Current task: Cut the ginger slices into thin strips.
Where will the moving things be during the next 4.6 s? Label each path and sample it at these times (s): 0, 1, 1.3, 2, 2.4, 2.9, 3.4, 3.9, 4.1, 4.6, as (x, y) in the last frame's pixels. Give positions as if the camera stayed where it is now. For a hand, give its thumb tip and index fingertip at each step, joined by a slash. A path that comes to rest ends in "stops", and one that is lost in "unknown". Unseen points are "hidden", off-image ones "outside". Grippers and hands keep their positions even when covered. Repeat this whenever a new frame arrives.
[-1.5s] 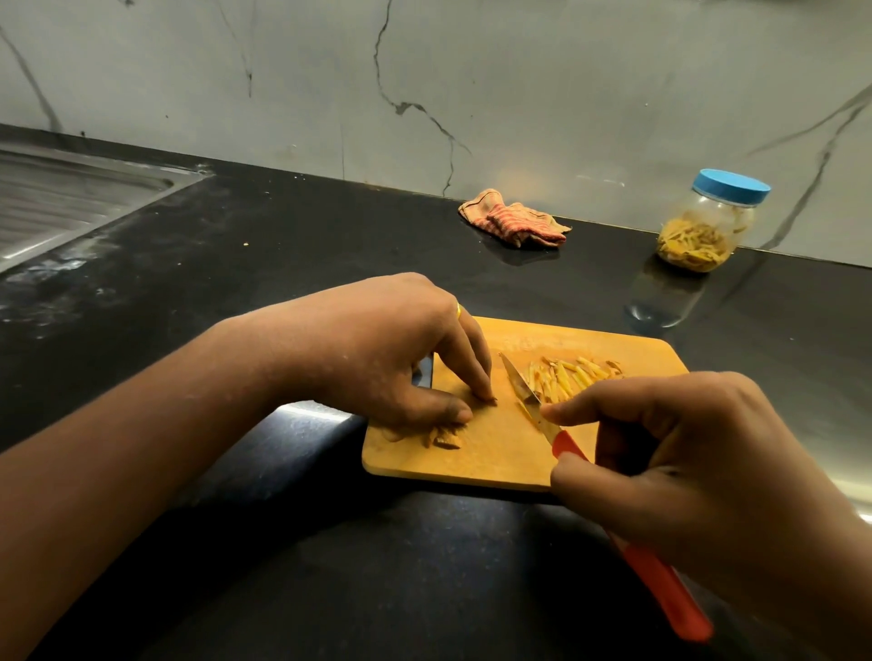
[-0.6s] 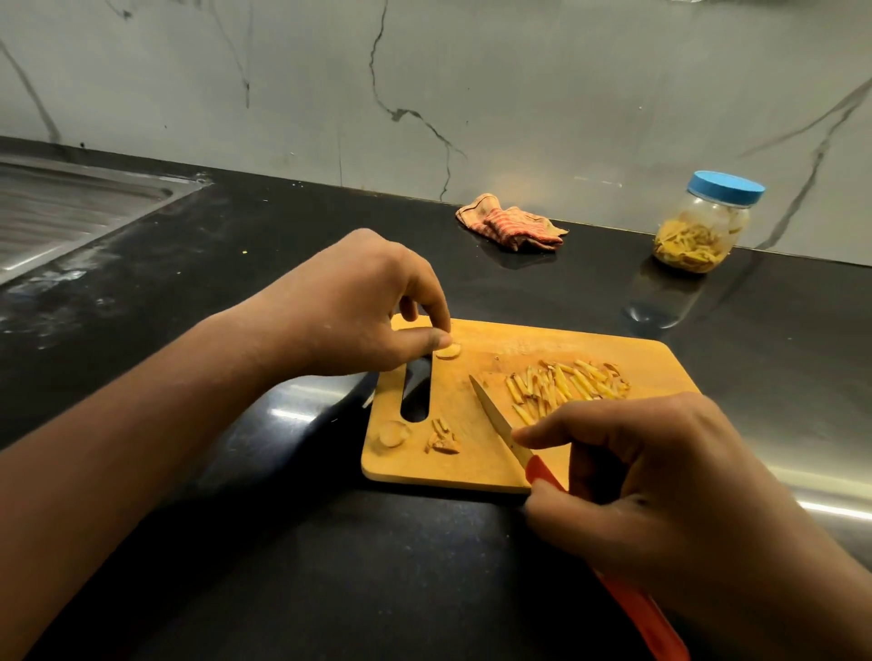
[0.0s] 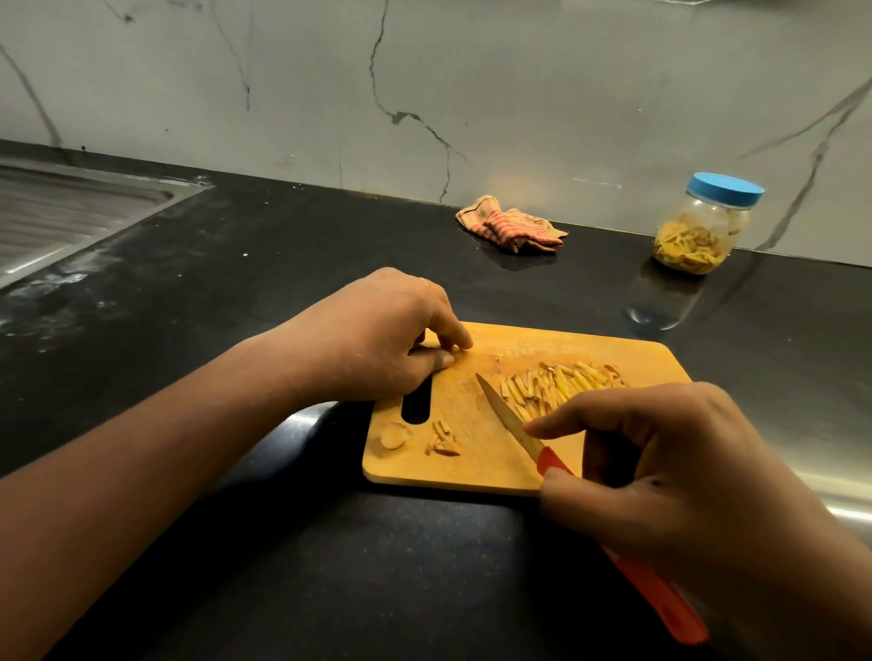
red-handled knife: (565, 477) (588, 461) (584, 466) (588, 467) (580, 474) (564, 462) (597, 471) (578, 479) (572, 477) (568, 485)
round ginger slice: (452, 353) (485, 389) (497, 392) (504, 400) stops
left hand: (455, 354)/(482, 342) (481, 393)/(494, 377) (501, 399)/(507, 386) (511, 410)/(509, 395) (511, 408)/(512, 401) (511, 408)/(510, 406) (491, 406)/(509, 399) (492, 410)/(511, 403) (491, 413)/(511, 409) (484, 417)/(506, 407)
right hand: (540, 505)/(515, 458) (564, 478)/(545, 437) (564, 488)/(539, 445) (572, 486)/(540, 443) (560, 500)/(530, 457) (535, 471)/(495, 418) (572, 501)/(540, 454) (557, 501)/(526, 462) (547, 506)/(520, 464) (543, 511)/(509, 462)

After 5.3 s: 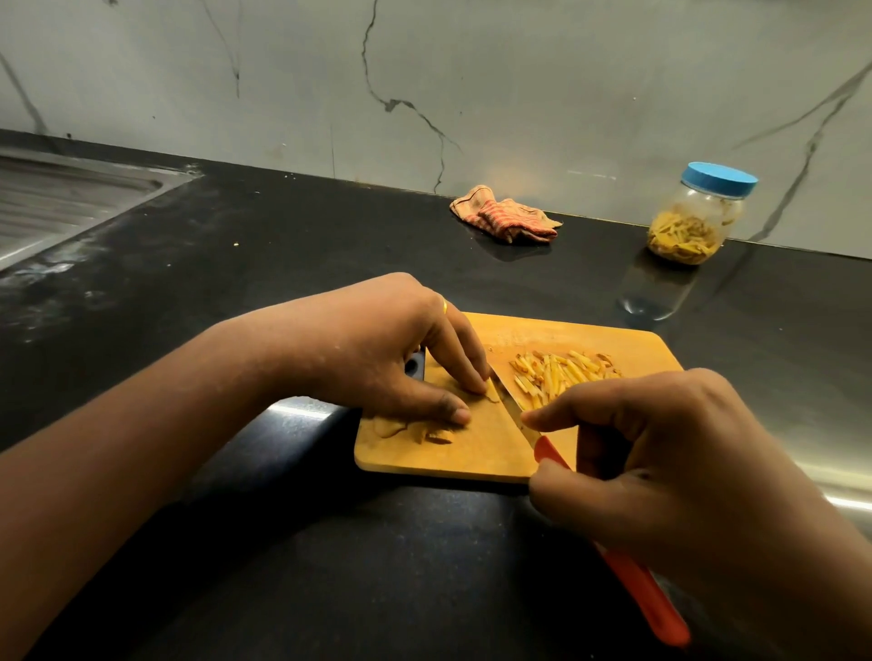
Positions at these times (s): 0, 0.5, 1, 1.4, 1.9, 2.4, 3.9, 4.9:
red-handled knife: (559, 465) (557, 463) (546, 455) (566, 469) (564, 466) (553, 468) (549, 464) (590, 451)
left hand: (470, 415)/(497, 399) (468, 415)/(494, 397) (471, 416)/(495, 396) (470, 417)/(495, 396) (468, 419)/(493, 399) (468, 419)/(493, 401) (469, 422)/(491, 402) (459, 434)/(488, 397)
right hand: (535, 492)/(510, 449) (531, 487)/(508, 451) (521, 476)/(492, 437) (533, 499)/(509, 460) (540, 491)/(513, 455) (526, 494)/(499, 453) (522, 491)/(500, 451) (566, 487)/(543, 445)

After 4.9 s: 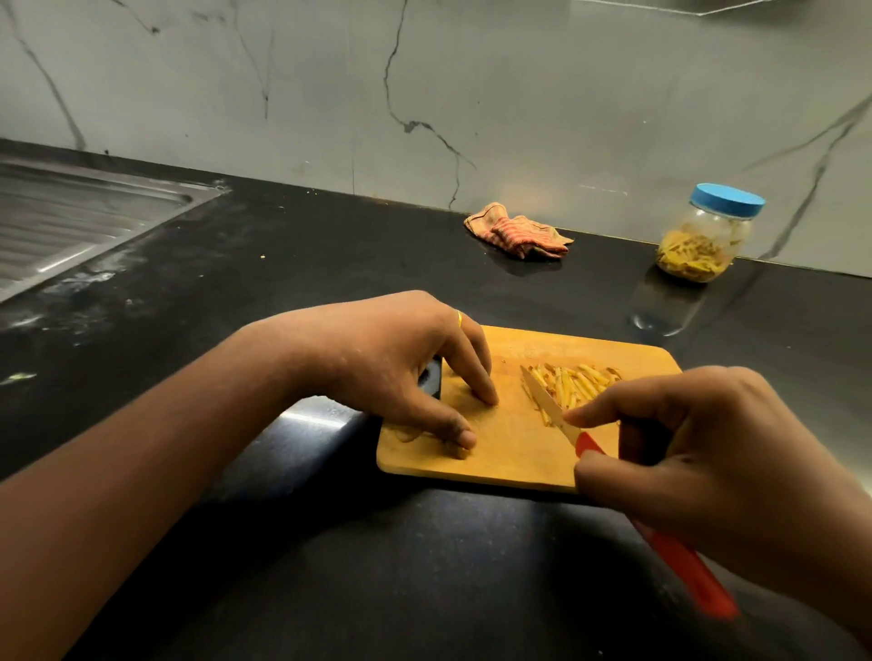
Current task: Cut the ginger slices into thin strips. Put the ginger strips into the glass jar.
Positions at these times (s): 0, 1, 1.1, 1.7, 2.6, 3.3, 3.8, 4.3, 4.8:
red-handled knife: (599, 459) (583, 461) (571, 448) (543, 401) (575, 426) (483, 409) stops
ginger peel scraps: (456, 450) (434, 487) stops
left hand: (475, 440)/(502, 406) (459, 447)/(487, 398) (464, 418)/(483, 382) (465, 390)/(470, 360) (451, 335)/(479, 323) (457, 356)/(472, 351) (606, 304)/(614, 239) (722, 238)/(670, 179) (742, 247)/(694, 206)
right hand: (577, 490)/(555, 451) (566, 478)/(537, 421) (550, 460)/(529, 409) (521, 386)/(496, 358) (563, 426)/(554, 407) (457, 376)/(489, 404) (634, 304)/(650, 234) (719, 202)/(748, 171) (698, 195)/(721, 189)

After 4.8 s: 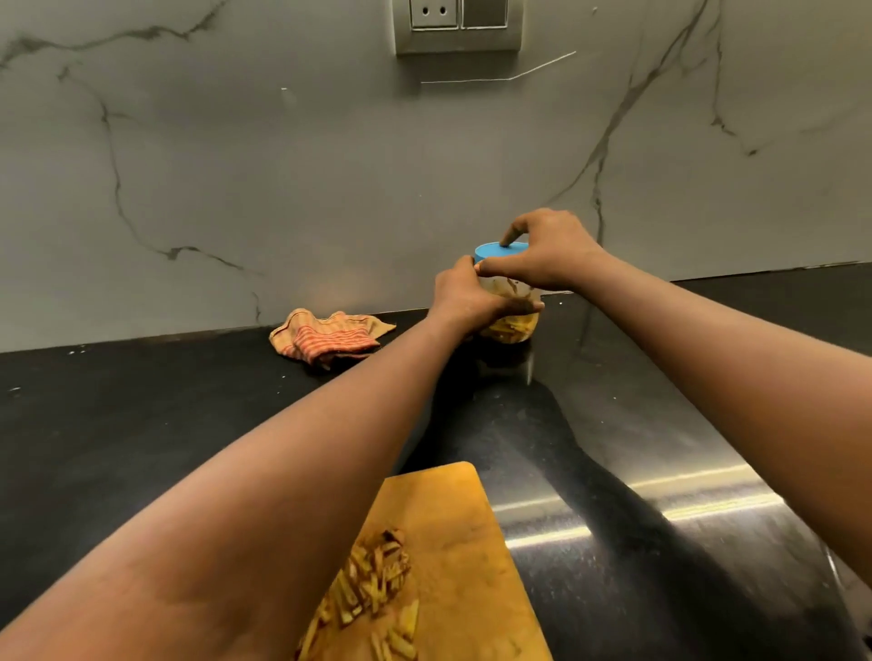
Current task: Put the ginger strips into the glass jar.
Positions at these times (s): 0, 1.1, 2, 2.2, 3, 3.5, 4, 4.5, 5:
glass jar: (505, 303) (321, 404) (330, 405) (333, 404) (336, 404) (340, 402) (340, 401) (324, 396) (310, 396)
blue jar lid: (501, 253) (284, 337) (291, 350) (288, 352) (270, 358) (264, 360) (256, 350) (273, 317) (366, 442)
left hand: (541, 300)/(493, 265) (331, 405)/(312, 354) (357, 398)/(326, 342) (353, 398)/(327, 342) (352, 407)/(334, 339) (354, 406)/(334, 340) (354, 404)/(329, 332) (332, 424)/(321, 339) (292, 428)/(306, 345)
right hand: (476, 262)/(505, 246) (244, 356)/(309, 322) (244, 369)/(325, 324) (261, 371)/(299, 323) (281, 376)/(278, 333) (274, 381)/(273, 329) (257, 368)/(269, 315) (296, 310)/(330, 250) (411, 447)/(428, 391)

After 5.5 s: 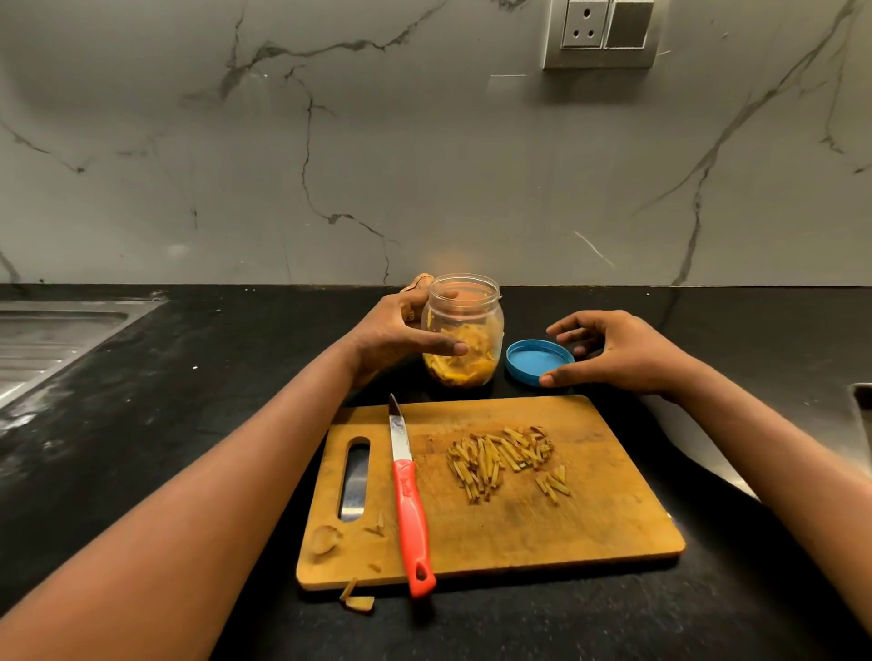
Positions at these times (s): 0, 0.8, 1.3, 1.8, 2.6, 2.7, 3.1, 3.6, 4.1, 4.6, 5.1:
bunch of ginger strips: (496, 459) (491, 453) (479, 457) (484, 459) (477, 373) (469, 337) (465, 258) (463, 271) (462, 337) (462, 337) hidden
left hand: (463, 353)/(456, 300) (498, 500)/(489, 436) (483, 483)/(488, 454) (474, 477)/(479, 455) (456, 389)/(452, 375) (451, 352)/(447, 341) (454, 272)/(448, 264) (457, 284)/(454, 269) (457, 286)/(455, 269) (459, 272)/(452, 263) (473, 386)/(488, 367)
right hand: (547, 375)/(547, 335) (481, 490)/(457, 425) (477, 466)/(464, 446) (482, 463)/(476, 451) (487, 377)/(488, 370) (482, 341)/(485, 331) (468, 259)/(474, 254) (466, 276)/(467, 262) (472, 286)/(466, 265) (475, 275)/(472, 259) (529, 428)/(507, 375)

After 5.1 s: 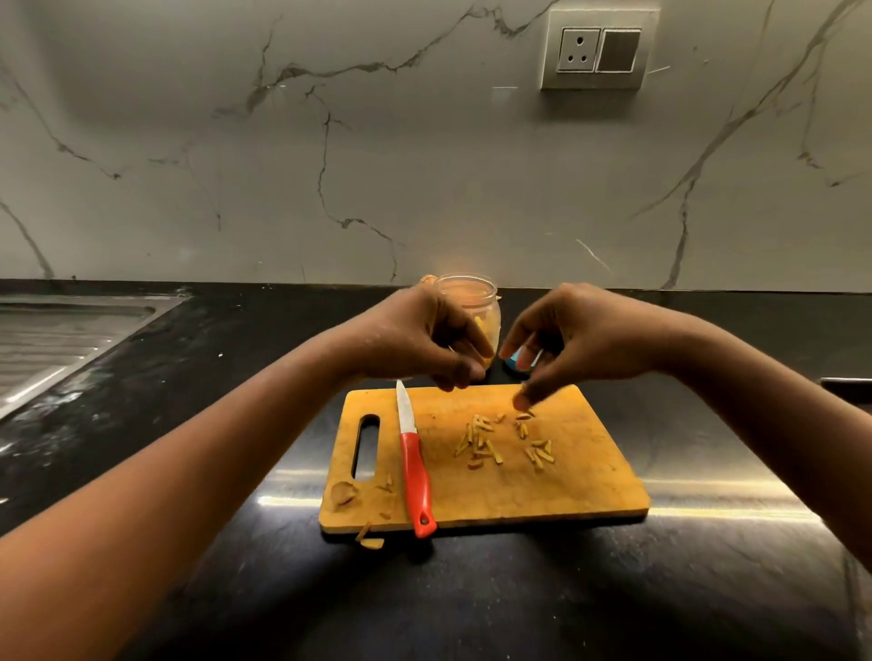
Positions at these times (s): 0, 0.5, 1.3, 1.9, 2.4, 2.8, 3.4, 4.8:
small bunch of ginger strips: (499, 436) (502, 426) (493, 435) (486, 324) (465, 271) (468, 280) hidden hidden
left hand: (471, 368)/(485, 353) (492, 453)/(504, 411) (482, 431)/(489, 421) (469, 325)/(470, 320) (461, 268)/(455, 262) (470, 283)/(466, 271) (468, 259)/(469, 247) (475, 429)/(484, 418)
right hand: (518, 401)/(501, 359) (517, 452)/(499, 418) (494, 432)/(491, 427) (499, 325)/(498, 321) (480, 264)/(483, 261) (475, 272)/(471, 267) (479, 255)/(473, 245) (481, 460)/(471, 431)

